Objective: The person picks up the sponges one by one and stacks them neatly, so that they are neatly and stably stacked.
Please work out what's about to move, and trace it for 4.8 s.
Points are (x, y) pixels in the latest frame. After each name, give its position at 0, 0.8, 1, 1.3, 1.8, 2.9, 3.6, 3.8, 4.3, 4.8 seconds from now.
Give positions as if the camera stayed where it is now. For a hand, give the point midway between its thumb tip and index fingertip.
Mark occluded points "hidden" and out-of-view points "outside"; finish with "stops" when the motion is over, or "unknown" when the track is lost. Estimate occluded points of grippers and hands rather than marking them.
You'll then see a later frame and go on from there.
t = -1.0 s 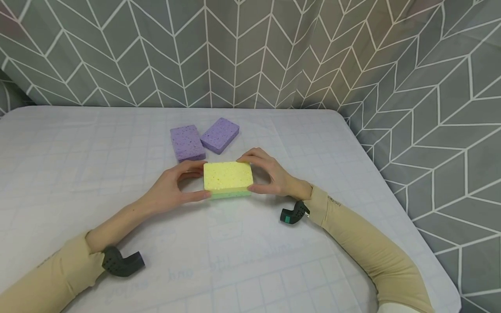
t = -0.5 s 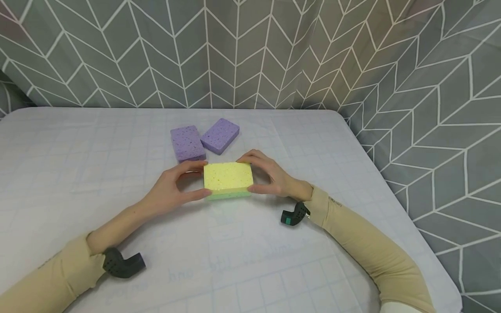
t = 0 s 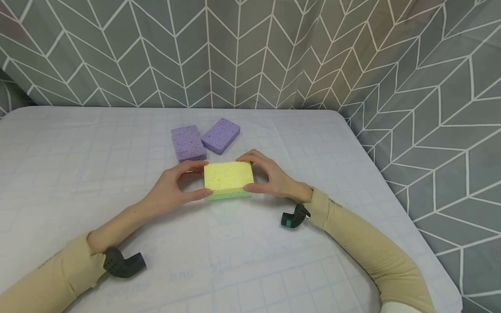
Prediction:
left hand: (205, 179) (205, 179) (205, 179) (205, 178) (204, 177) (188, 162) (173, 156) (169, 154) (165, 150) (166, 148)

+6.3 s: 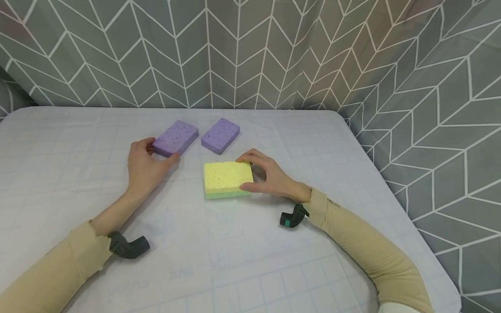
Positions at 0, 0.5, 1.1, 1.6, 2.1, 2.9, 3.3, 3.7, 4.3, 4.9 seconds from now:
purple sponge: (175, 138) (175, 139) (178, 137) (180, 135) (184, 135) (190, 137) (195, 139) (199, 141) (205, 146) (211, 152)
left hand: (161, 146) (159, 146) (161, 144) (162, 144) (165, 144) (172, 145) (175, 147) (179, 150) (182, 153) (187, 157)

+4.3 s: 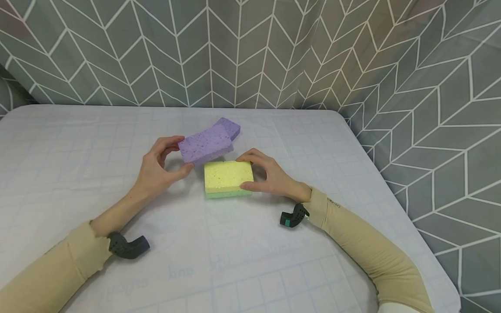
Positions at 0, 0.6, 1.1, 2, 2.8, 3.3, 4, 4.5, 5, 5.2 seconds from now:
purple sponge: (206, 145) (212, 151) (217, 157) (225, 164) (227, 167) stops
left hand: (183, 152) (188, 157) (192, 161) (200, 168) stops

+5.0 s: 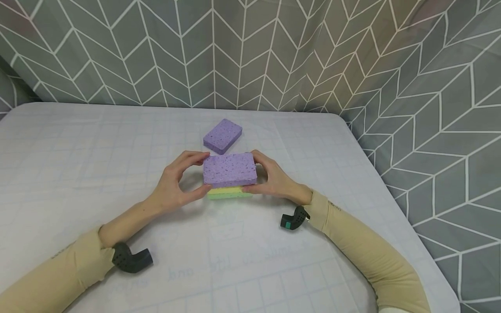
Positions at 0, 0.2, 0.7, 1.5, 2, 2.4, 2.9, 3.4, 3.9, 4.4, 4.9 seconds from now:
right hand: (239, 176) (239, 176) (239, 173) (244, 167) stops

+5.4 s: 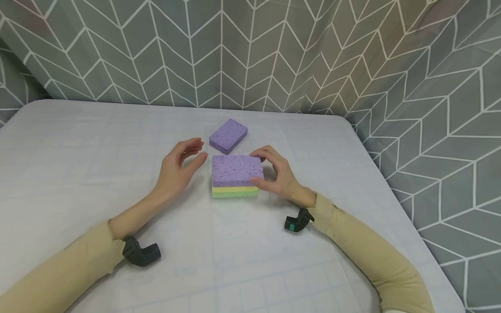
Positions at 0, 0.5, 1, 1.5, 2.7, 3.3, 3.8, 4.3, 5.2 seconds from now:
left hand: (200, 148) (198, 145) (205, 142) (212, 142) stops

